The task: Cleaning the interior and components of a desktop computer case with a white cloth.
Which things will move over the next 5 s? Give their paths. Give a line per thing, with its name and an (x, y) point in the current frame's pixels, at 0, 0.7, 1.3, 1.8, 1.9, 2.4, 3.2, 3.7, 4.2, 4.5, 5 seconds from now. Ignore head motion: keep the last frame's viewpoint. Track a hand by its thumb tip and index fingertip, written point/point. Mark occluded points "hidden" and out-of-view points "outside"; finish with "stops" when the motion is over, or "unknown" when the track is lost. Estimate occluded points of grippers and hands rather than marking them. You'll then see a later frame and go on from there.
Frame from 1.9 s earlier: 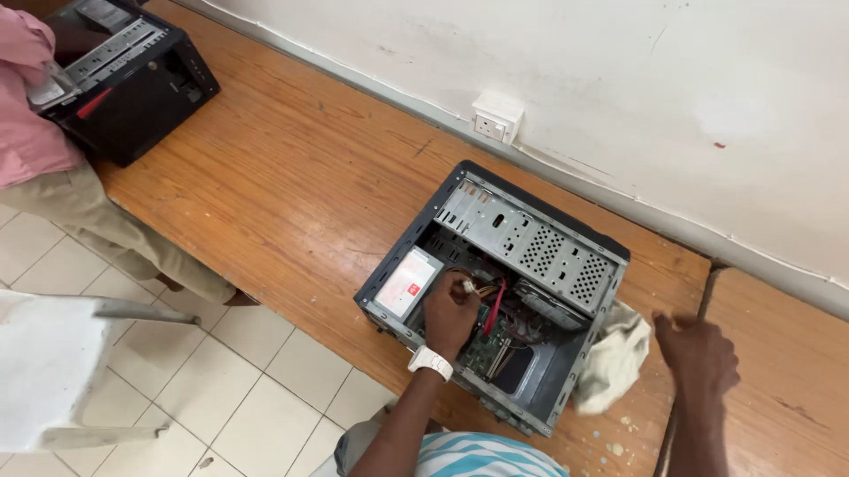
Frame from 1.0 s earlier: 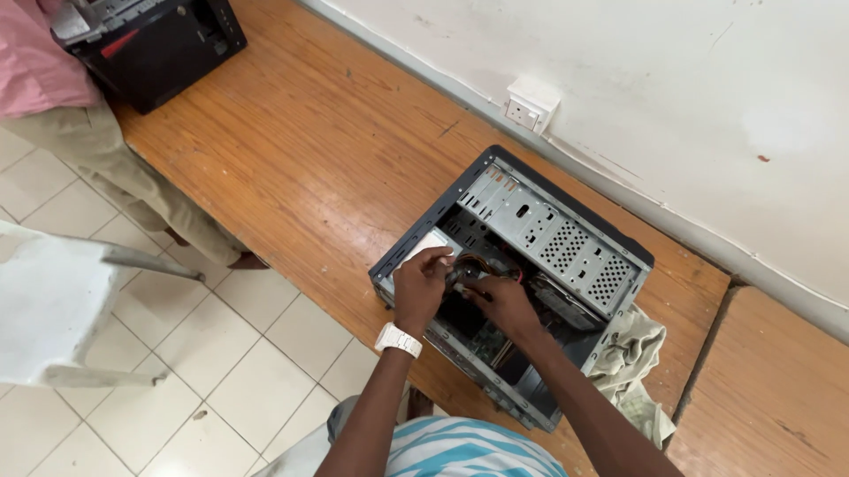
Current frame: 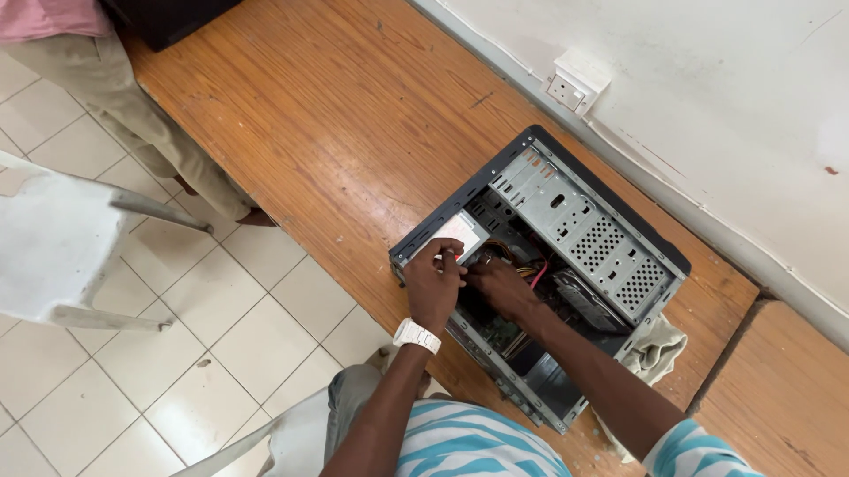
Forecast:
white cloth: (650, 358) (650, 358) (650, 358) (650, 358) (650, 358) (650, 358) (650, 358) (650, 358) (650, 358) (650, 358) (685, 332)
yellow and black power cable bundle with white connector: (496, 254) (501, 255) (503, 255) (503, 253) (503, 253) (502, 256) (503, 261) (495, 265) (503, 280) (513, 273) (507, 259)
left hand: (451, 250)/(461, 247) (453, 250)/(462, 248) (468, 251)/(475, 252) (468, 246)/(471, 243) (468, 245)/(471, 242) (465, 244)/(470, 243) (468, 249)/(475, 249) (469, 240)/(465, 253) (476, 256)/(476, 253) (489, 296)/(492, 280) (490, 304)/(489, 273)
right hand: (484, 287)/(471, 281) (478, 283)/(478, 284) (475, 278)/(476, 273) (472, 281)/(474, 282) (471, 281)/(473, 282) (472, 284)/(473, 282) (483, 286)/(476, 277) (481, 290)/(472, 276) (617, 293)/(619, 279) (620, 359)/(670, 354) (688, 336)/(710, 331)

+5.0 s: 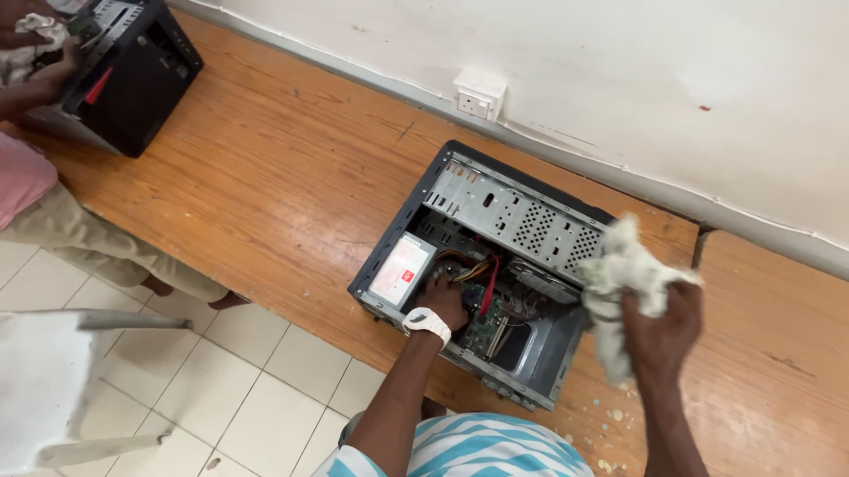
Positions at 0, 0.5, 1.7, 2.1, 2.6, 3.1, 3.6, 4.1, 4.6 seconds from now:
white cloth: (626, 289) (490, 303) (481, 325) (490, 311) (485, 299) (478, 313) (485, 309) (481, 306) (476, 292)
yellow and black power cable bundle with white connector: (467, 269) (468, 266) (477, 275) (474, 274) (453, 266) (448, 263) (447, 257) hidden hidden
left hand: (462, 315)/(455, 287) (447, 296)/(449, 294) (463, 265)/(450, 272) (464, 264)/(455, 271) (453, 270)/(449, 280) (462, 284)/(458, 281) (458, 277)/(456, 279) (463, 279)/(460, 272) (461, 255)/(464, 258)
right hand: (627, 291)/(645, 282) (470, 320)/(469, 285) (471, 331)/(472, 302) (461, 332)/(463, 294) (488, 301)/(495, 271) (476, 314)/(486, 281) (528, 427)/(540, 397) (634, 432)/(632, 418) (469, 319)/(479, 258)

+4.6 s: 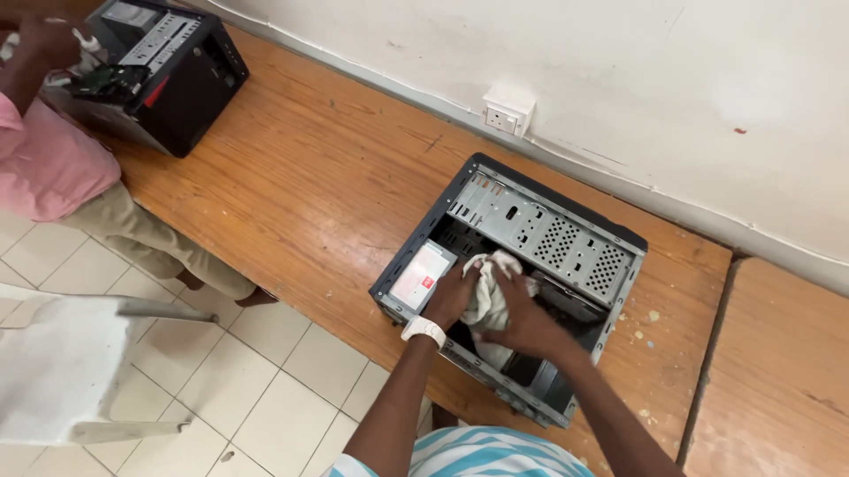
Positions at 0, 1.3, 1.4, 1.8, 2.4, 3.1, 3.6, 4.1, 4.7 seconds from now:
white cloth: (490, 299) (489, 315) (489, 315) (490, 323) (482, 306) (436, 255) (431, 268) stops
yellow and black power cable bundle with white connector: hidden hidden hidden (462, 268) (472, 274) (489, 286) stops
left hand: (477, 262)/(480, 265) (466, 272)/(464, 269) (456, 276)/(463, 278) (454, 284)/(467, 289) (467, 264)/(461, 269) (397, 237)/(404, 222) (396, 237)/(399, 220) stops
right hand: (482, 326)/(494, 265) (464, 282)/(476, 274) (462, 287)/(474, 273) (477, 298)/(485, 281) (473, 272)/(476, 256) (421, 294)/(416, 263) (427, 305)/(421, 275) (412, 306)/(420, 273) (423, 303)/(425, 271)

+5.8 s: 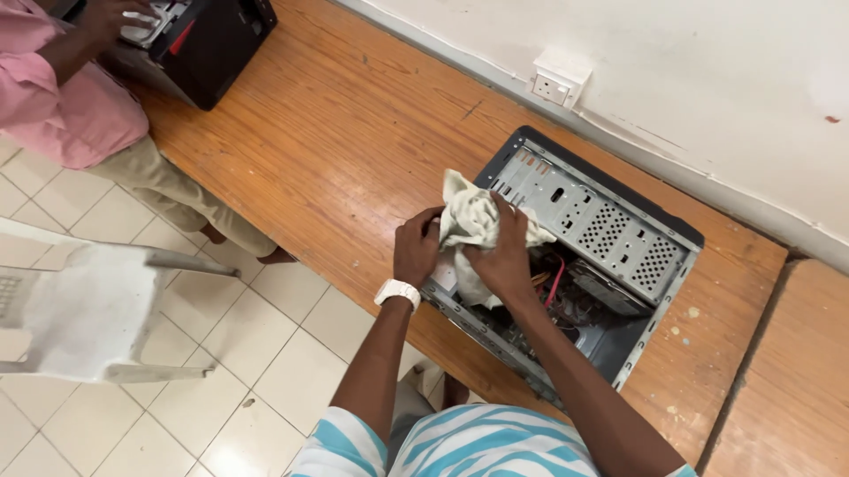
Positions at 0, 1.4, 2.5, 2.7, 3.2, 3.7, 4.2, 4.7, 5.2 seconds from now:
white cloth: (475, 231) (465, 245) (478, 272) (483, 262) (473, 271) (484, 243) (540, 299) (523, 307) (483, 257)
left hand: (435, 220)/(444, 209) (443, 216)/(445, 207) (466, 243)/(487, 207) (464, 242)/(486, 207) (465, 241)/(487, 216) stops
right hand: (462, 244)/(494, 197) (460, 258)/(473, 230) (472, 265)/(459, 270) (492, 249)/(463, 248) (483, 251)/(455, 251) (483, 243)/(460, 232) (541, 300)/(571, 275) (529, 316)/(553, 302) (487, 253)/(471, 256)

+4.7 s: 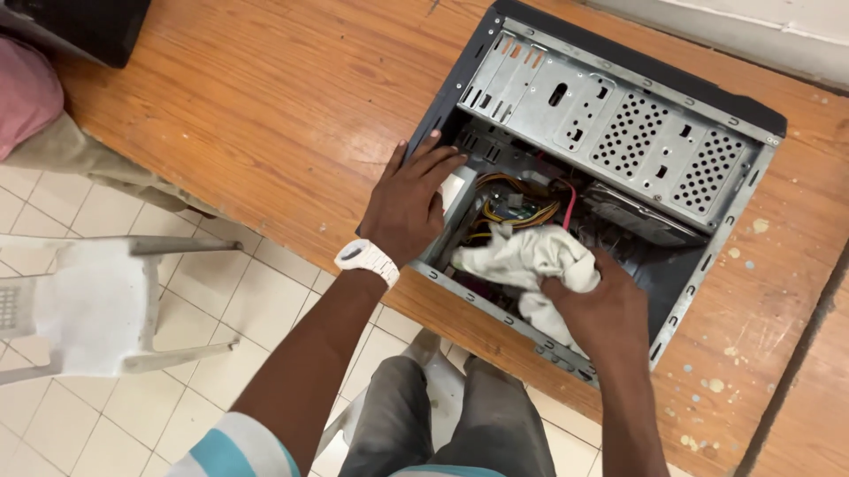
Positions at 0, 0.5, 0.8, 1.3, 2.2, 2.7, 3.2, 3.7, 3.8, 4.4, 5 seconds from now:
white cloth: (533, 265) (479, 202) (475, 228) (470, 237) (478, 232) (476, 227) (475, 236) (477, 217) (470, 225) (467, 220) (473, 224)
left hand: (435, 193)/(462, 156) (437, 194)/(463, 156) (441, 196)/(467, 156) (441, 198)/(470, 161) (442, 204)/(470, 166) (439, 203)/(465, 164) (436, 200)/(464, 163) (438, 199)/(459, 161) (436, 199)/(461, 161) (453, 200)/(460, 156) (437, 197)/(455, 153)
right hand: (541, 278)/(576, 252) (482, 197)/(466, 202) (478, 213)/(460, 215) (470, 233)/(463, 232) (475, 223)/(449, 232) (474, 221)/(455, 227) (474, 227)/(470, 238) (475, 215)/(450, 216) (469, 215)/(443, 220) (460, 211)/(446, 208) (467, 230)/(454, 225)

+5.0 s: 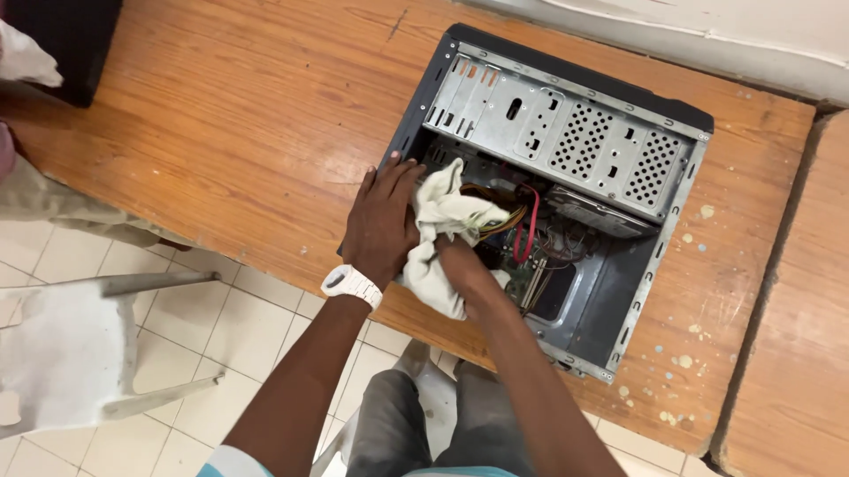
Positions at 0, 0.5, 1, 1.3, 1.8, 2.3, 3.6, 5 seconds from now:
white cloth: (443, 232) (453, 204) (451, 213) (465, 200) (457, 206) (450, 214) (444, 220) (436, 233)
left hand: (406, 210)/(419, 168) (407, 206)/(400, 162) (413, 205)/(389, 159) (417, 190)/(392, 147) (419, 187)/(394, 153) (411, 181)/(390, 154) (401, 174)/(380, 147) (408, 217)/(384, 148)
right hand: (438, 238)/(426, 235) (456, 183)/(441, 186) (460, 180)/(445, 186) (458, 178)/(443, 185) (442, 165)/(433, 171) (465, 176)/(454, 173) (465, 194)/(459, 191) (442, 216)/(425, 221)

